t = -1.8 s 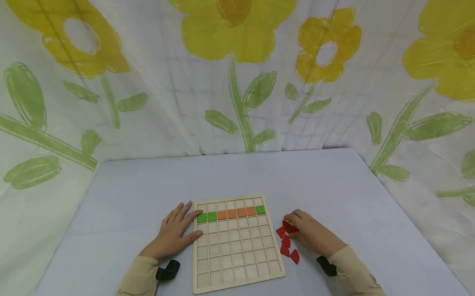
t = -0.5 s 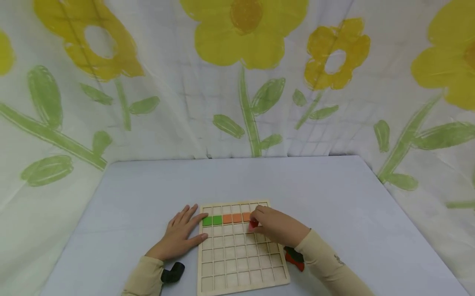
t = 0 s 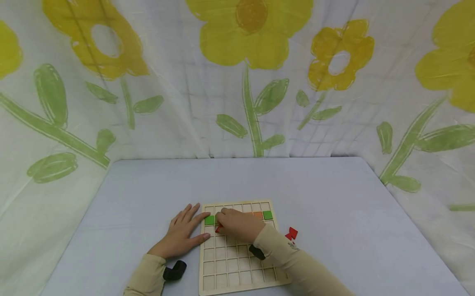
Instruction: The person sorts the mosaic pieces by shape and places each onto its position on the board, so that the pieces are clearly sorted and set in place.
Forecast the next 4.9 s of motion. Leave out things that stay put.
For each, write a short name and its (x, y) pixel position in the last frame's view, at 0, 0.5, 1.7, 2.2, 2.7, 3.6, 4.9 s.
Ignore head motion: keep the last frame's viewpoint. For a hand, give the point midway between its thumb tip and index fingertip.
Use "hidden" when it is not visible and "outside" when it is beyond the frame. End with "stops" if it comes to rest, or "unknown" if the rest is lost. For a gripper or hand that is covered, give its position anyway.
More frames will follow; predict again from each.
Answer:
red quarter-circle mosaic piece: (293, 233) (293, 233) (293, 233) (293, 233) (293, 233) (293, 228) (236, 220)
right hand: (216, 229) (212, 230) (206, 234) (223, 220) (280, 216) (290, 230) (234, 225)

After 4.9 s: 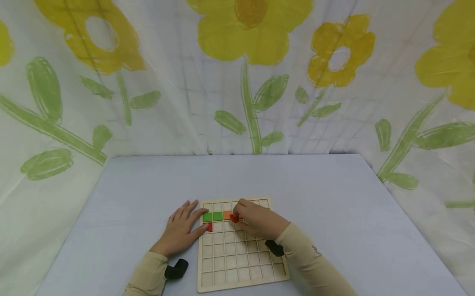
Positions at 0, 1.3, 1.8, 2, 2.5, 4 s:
red quarter-circle mosaic piece: (235, 218) (218, 224) stops
right hand: (233, 222) (212, 228) (214, 228) (219, 226) (272, 220) (283, 234)

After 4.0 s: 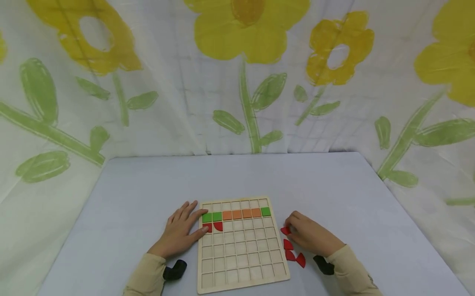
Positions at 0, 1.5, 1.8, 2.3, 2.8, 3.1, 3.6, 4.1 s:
red quarter-circle mosaic piece: (286, 230) (276, 220) (254, 219) (230, 226) stops
right hand: (283, 234) (272, 224) (252, 223) (228, 231) (226, 230) (223, 230) (226, 228) (263, 226)

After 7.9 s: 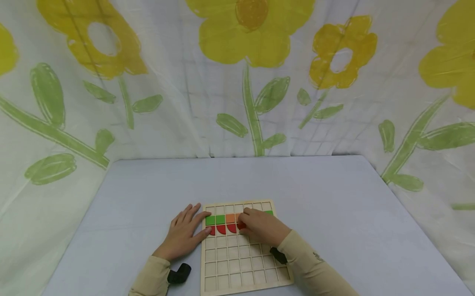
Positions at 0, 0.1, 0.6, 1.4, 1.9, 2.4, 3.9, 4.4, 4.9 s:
red quarter-circle mosaic piece: hidden hidden hidden (292, 247) (295, 240) (300, 239) (261, 225) (251, 226) (252, 226)
red quarter-circle mosaic piece: (293, 257) (293, 257) (293, 257) (293, 257) (290, 245) stops
right hand: (237, 230) (238, 229) (242, 226) (287, 251) (290, 245) (296, 244) (257, 230) (249, 230) (247, 228)

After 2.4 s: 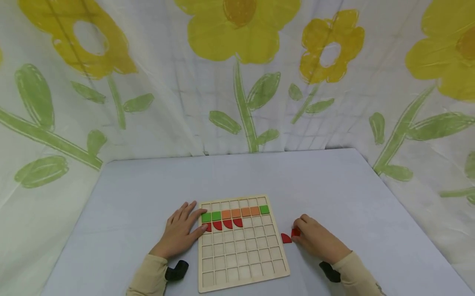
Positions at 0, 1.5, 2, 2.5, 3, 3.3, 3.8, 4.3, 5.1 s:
red quarter-circle mosaic piece: (295, 233) (256, 220) (247, 222) stops
right hand: (291, 237) (252, 225) (245, 226) (243, 224) (253, 223) (276, 230) (277, 240) (283, 238) (285, 245)

